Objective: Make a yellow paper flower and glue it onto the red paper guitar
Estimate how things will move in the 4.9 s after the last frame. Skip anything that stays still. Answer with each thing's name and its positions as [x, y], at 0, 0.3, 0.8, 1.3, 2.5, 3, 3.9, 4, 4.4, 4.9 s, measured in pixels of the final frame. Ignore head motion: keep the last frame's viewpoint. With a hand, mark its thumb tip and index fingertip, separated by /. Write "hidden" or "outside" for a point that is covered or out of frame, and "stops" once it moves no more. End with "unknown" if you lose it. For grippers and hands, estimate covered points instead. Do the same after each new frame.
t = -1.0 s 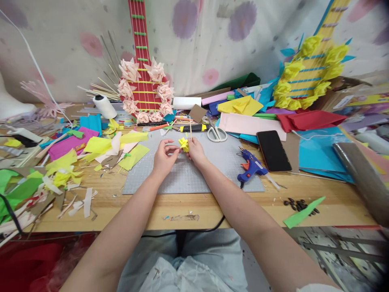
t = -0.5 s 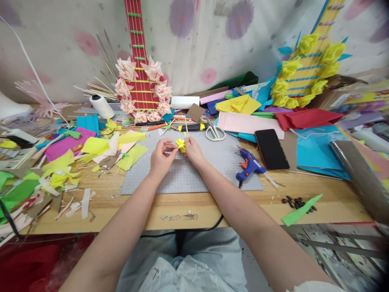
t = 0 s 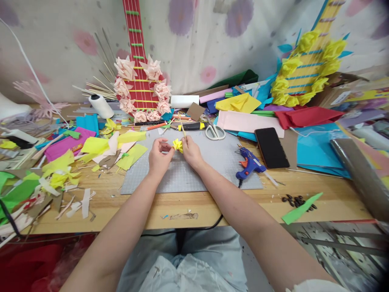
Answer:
yellow paper flower: [178, 145] [179, 142] [179, 142] [174, 140] [165, 133] [165, 132] [160, 132] stops
thin wooden stick: [183, 130] [183, 124] [181, 123] [182, 125] [162, 144] stops
left hand: [174, 149]/[167, 142] [174, 146]/[167, 140] [176, 147]/[171, 143] [168, 144]/[161, 145] [161, 144]/[152, 138] [162, 144]/[153, 138] [157, 141]/[146, 142] [156, 141]/[147, 141] stops
right hand: [182, 138]/[181, 142] [184, 136]/[183, 137] [184, 135]/[182, 137] [184, 136]/[181, 136] [172, 146]/[173, 149] [173, 146]/[174, 150] [168, 148]/[169, 147] stops

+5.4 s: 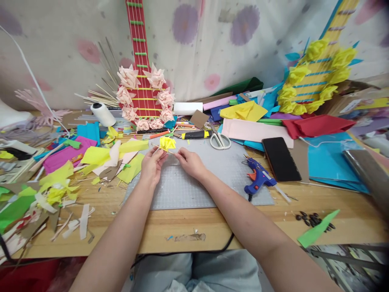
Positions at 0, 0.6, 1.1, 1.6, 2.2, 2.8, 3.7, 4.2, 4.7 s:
yellow paper flower: [167, 144] [166, 144] [172, 145] [175, 145] [173, 145] [164, 144] [167, 146] stops
thin wooden stick: [170, 152] [170, 154] [176, 154] [187, 158] [184, 155] [176, 152] stops
left hand: [163, 150]/[159, 147] [162, 150]/[152, 149] [169, 151]/[158, 150] [174, 151]/[162, 148] [169, 149]/[158, 149] [162, 147]/[150, 151] [162, 147]/[153, 149] stops
right hand: [175, 155]/[176, 159] [174, 155]/[176, 153] [178, 151]/[178, 144] [176, 146]/[177, 144] [174, 140]/[175, 140] [178, 156]/[181, 158] stops

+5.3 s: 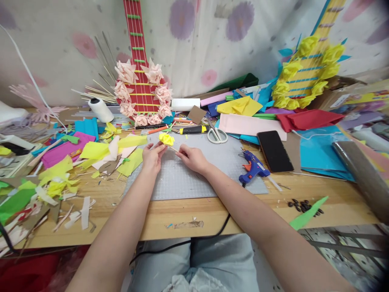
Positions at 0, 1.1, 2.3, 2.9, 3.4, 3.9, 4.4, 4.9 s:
yellow paper flower: [167, 140] [165, 145] [155, 143] [159, 145] [165, 150] stops
thin wooden stick: [174, 149] [176, 147] [176, 146] [185, 140] stops
left hand: [164, 146]/[151, 144] [165, 142]/[154, 141] [155, 140]/[147, 140] [159, 143]/[148, 139] [152, 144]/[139, 134] [136, 150]/[133, 145] [134, 160]/[133, 150] [136, 161]/[131, 150]
right hand: [176, 153]/[179, 155] [181, 150]/[181, 155] [183, 149]/[184, 150] [195, 141]/[196, 134] [193, 142]/[193, 137] stops

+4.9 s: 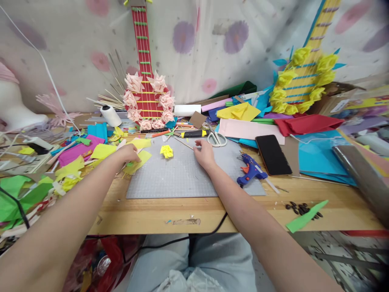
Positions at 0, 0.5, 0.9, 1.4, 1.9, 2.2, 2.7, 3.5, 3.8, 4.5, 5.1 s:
yellow paper sheet: [138, 161] [137, 161] [161, 143] [186, 142] [190, 145] [190, 145] [191, 144] [178, 158] stops
yellow paper sheet: [141, 144] [141, 144] [141, 144] [144, 143] [147, 142] [127, 149] [137, 127] [185, 170] [169, 151] [192, 162] hidden
left hand: [140, 162]/[136, 152] [141, 158]/[138, 152] [160, 138]/[154, 132] [156, 151]/[152, 144] [144, 145]/[143, 142] [154, 143]/[145, 134] [137, 127]/[134, 125] [177, 148]/[174, 144] [163, 141]/[172, 141] [178, 153]/[180, 150] [171, 146]/[180, 150]
right hand: [195, 147]/[195, 143] [195, 147]/[194, 143] [184, 147]/[184, 140] [189, 143]/[190, 143] [193, 145]/[193, 143] [193, 144]/[194, 143] [192, 145]/[193, 144] [180, 155]/[184, 156] [182, 154]/[187, 154] stops

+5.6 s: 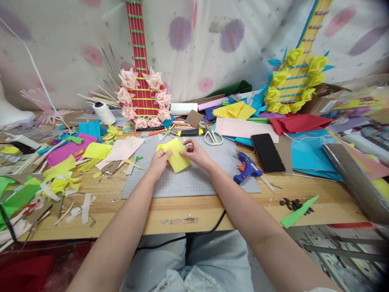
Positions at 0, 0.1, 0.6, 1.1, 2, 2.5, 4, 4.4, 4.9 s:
yellow paper sheet: [176, 155] [176, 155] [176, 156] [173, 155] [171, 154] [172, 153] [171, 157] [171, 157] [172, 146]
left hand: [174, 150]/[175, 149] [173, 150]/[174, 149] [172, 149]/[173, 148] [174, 153]/[173, 152] [176, 151]/[175, 145] [176, 150]/[176, 146] [174, 150]/[172, 147] [169, 146]/[169, 146] [150, 137]/[162, 145]
right hand: [180, 153]/[184, 146] [180, 154]/[184, 145] [178, 156]/[183, 151] [177, 156]/[177, 153] [175, 155]/[181, 152] [175, 154]/[182, 151] [175, 157]/[177, 156] [174, 156]/[176, 157] [185, 144]/[182, 143]

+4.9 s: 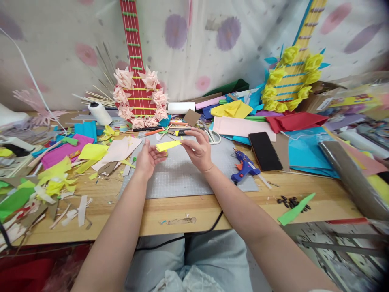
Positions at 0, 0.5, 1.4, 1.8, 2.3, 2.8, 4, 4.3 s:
yellow paper sheet: [168, 146] [168, 148] [174, 149] [174, 152] [166, 159] [167, 156] [171, 153] [171, 153]
left hand: [147, 137]/[159, 145] [168, 150]/[169, 147] [177, 155]/[177, 153] [177, 155]/[176, 155] [169, 151]/[172, 151] [165, 145]/[172, 150] [178, 157]/[174, 151] [178, 159]/[172, 149]
right hand: [182, 144]/[179, 143] [181, 144]/[182, 130] [176, 149]/[179, 150] [174, 153]/[177, 153] [174, 154]/[171, 155] [176, 153]/[173, 155] [176, 150]/[180, 149] [175, 151]/[178, 153]

